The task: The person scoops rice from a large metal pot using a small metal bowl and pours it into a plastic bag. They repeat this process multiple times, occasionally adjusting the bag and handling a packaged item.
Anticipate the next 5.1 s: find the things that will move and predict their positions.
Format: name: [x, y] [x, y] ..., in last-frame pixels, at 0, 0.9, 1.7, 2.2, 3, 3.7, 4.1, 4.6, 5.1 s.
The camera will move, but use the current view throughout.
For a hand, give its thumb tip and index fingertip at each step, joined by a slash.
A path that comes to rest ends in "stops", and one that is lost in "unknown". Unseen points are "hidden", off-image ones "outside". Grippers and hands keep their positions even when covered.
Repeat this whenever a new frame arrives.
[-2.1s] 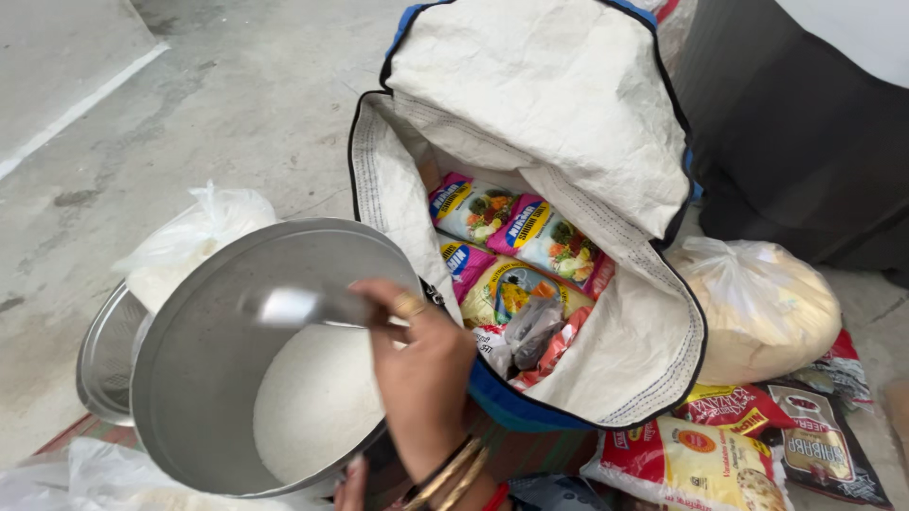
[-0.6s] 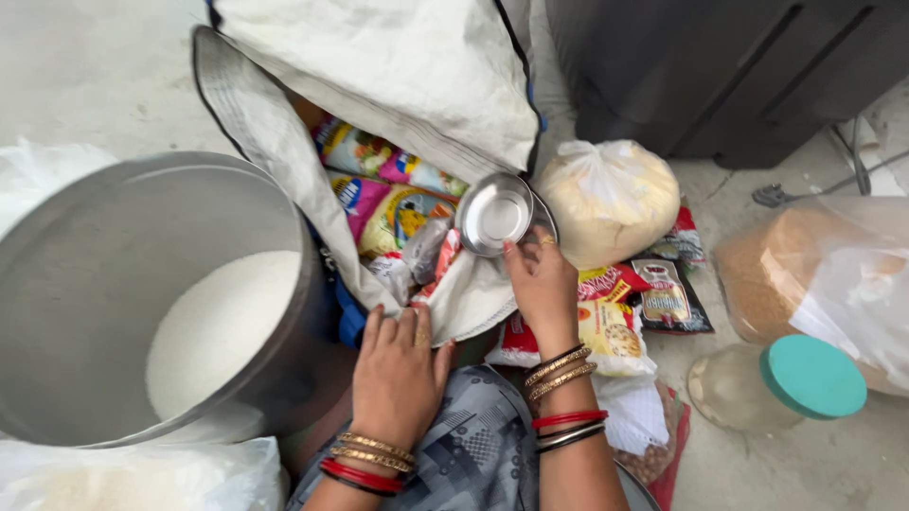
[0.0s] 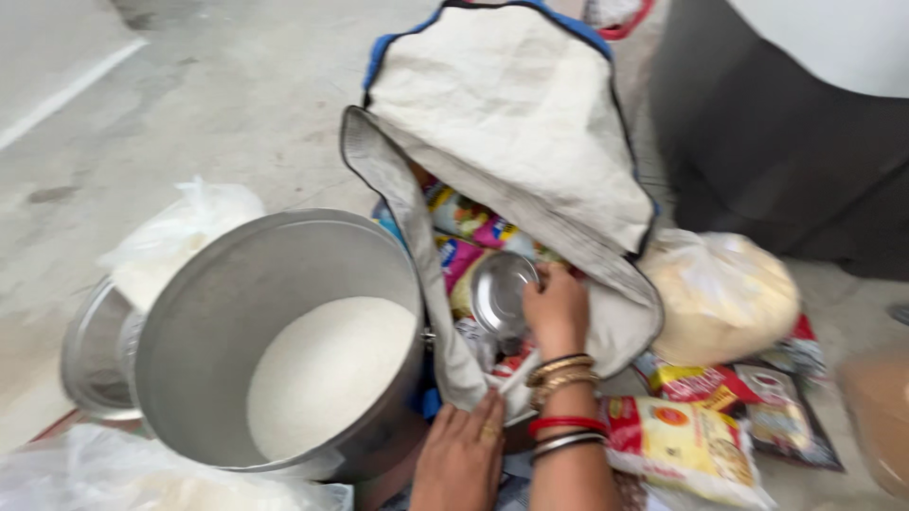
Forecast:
small steel bowl: [506, 294] [574, 273] [551, 306] [534, 372] [477, 478] [371, 326] [348, 335] [320, 331] [302, 283]
white and blue zippered grocery bag: [500, 234] [512, 273] [504, 267] [517, 271] stops
open clear plastic bag of rice: [142, 480] [142, 480] [142, 480] [142, 480] [142, 480] [142, 480] [142, 480] [142, 480] outside
left hand: [497, 443]/[497, 403] [478, 414]/[478, 410] [456, 456]/[474, 417] [452, 486]/[448, 440] outside/[355, 493] outside/[247, 493] outside/[179, 508] outside outside
right hand: [536, 283]/[542, 271] [606, 283]/[606, 256] [574, 296]/[564, 253] [540, 327]/[518, 316] [456, 416]/[433, 408] [392, 343]/[408, 279] [361, 353]/[356, 323] [342, 307]/[324, 309] [325, 263]/[303, 257]

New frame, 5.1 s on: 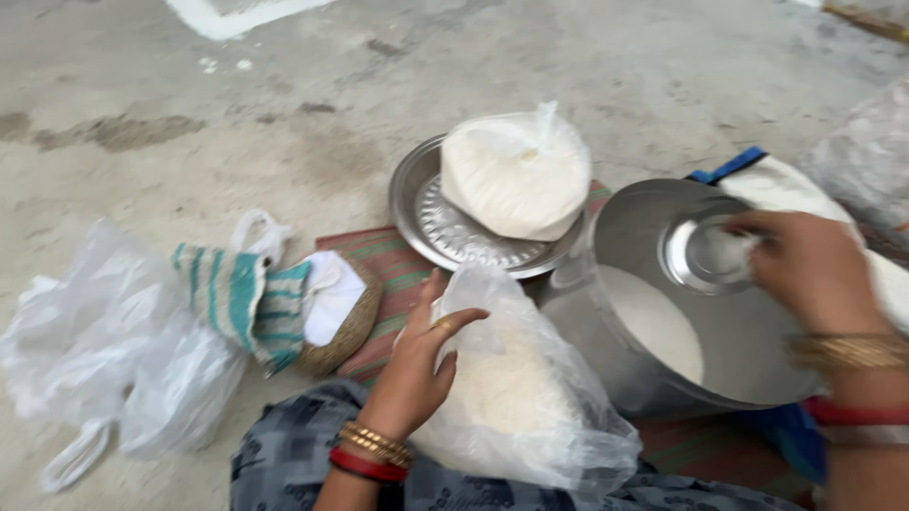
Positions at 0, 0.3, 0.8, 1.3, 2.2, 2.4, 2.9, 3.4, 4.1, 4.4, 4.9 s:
small steel bowl: [710, 251] [630, 397] [536, 379] [487, 398] [605, 364] [739, 313] [761, 303] [737, 317] [717, 328] [742, 316] [832, 330]
open clear plastic bag of rice: [514, 383] [492, 380] [507, 376] [509, 380] [514, 391] [520, 392] [520, 392] [518, 395] stops
left hand: [449, 356]/[483, 315] [434, 350]/[478, 301] [438, 364]/[459, 279] [447, 363]/[461, 287] [441, 365]/[451, 282] [444, 369]/[458, 287] [448, 372]/[465, 290] [446, 373]/[462, 291] [442, 370]/[458, 293] [440, 367]/[457, 292] [437, 362]/[452, 286]
right hand: [763, 249]/[727, 230] [683, 390]/[645, 361] [552, 385]/[542, 363] [508, 408]/[501, 358] [661, 371]/[648, 327] [777, 341]/[802, 283] [804, 338]/[807, 276] [780, 332]/[774, 275] [763, 329]/[753, 277] [779, 326]/[770, 275] [835, 359]/[854, 336]

